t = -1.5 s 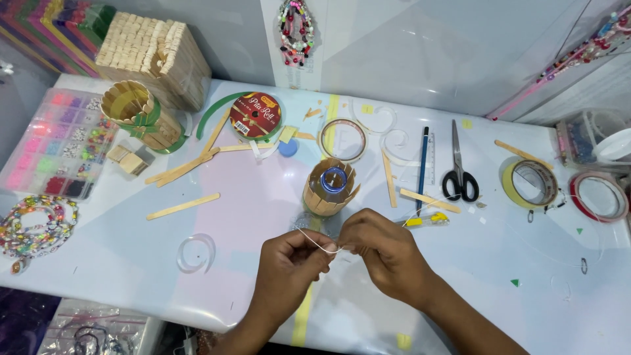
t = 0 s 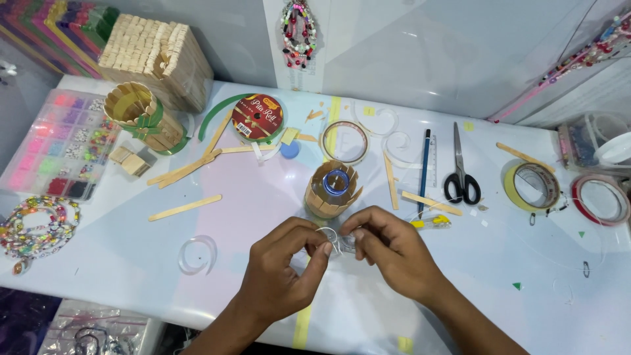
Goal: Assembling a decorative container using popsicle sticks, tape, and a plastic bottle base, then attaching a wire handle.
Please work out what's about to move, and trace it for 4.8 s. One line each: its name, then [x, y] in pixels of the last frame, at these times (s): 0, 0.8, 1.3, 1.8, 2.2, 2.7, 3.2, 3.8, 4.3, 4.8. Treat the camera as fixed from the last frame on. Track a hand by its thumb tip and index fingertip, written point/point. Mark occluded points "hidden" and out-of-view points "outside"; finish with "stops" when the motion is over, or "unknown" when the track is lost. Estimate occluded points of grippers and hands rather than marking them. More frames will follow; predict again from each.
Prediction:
thin white wire: [336, 239] [336, 245] [350, 237] [346, 244] [338, 242] [335, 240] [340, 234] [343, 231] [334, 249] [341, 245]
left hand: [326, 245]/[323, 251] [331, 248]/[326, 257] [343, 245]/[345, 231] [344, 245]/[343, 253] [332, 234]/[320, 241] [330, 229]/[320, 238] [345, 228]/[342, 228] [336, 241]/[339, 235] [336, 244]/[340, 243] [336, 243]/[339, 244]
right hand: [359, 234]/[344, 233] [340, 249]/[334, 244] [352, 237]/[351, 237] [357, 240]/[355, 236] [348, 245]/[348, 239] [341, 244]/[342, 243] [343, 247]/[337, 243] [349, 237]/[346, 233] [350, 238]/[342, 239] [351, 238]/[350, 237]

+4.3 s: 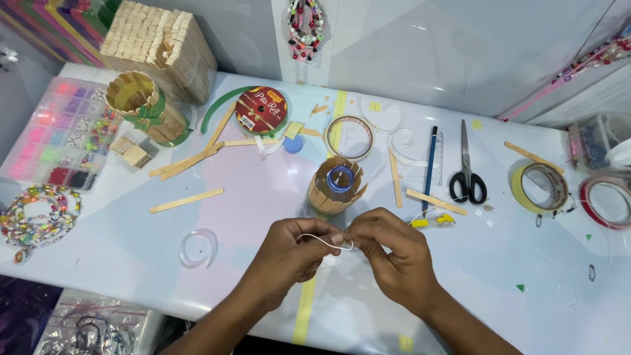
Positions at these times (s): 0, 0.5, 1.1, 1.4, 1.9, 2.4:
thin white wire: [337, 247] [345, 243] [344, 241] [345, 239] [346, 236] [348, 227]
left hand: [340, 242]/[343, 241] [340, 240]/[343, 241] [343, 237]/[343, 240] [334, 248]/[335, 249] [327, 251]/[328, 254] [330, 234]/[327, 245]
right hand: [354, 236]/[346, 237] [354, 235]/[354, 235] [352, 236]/[349, 233] [357, 231]/[354, 230] [368, 222]/[363, 222] [362, 225]/[359, 218]

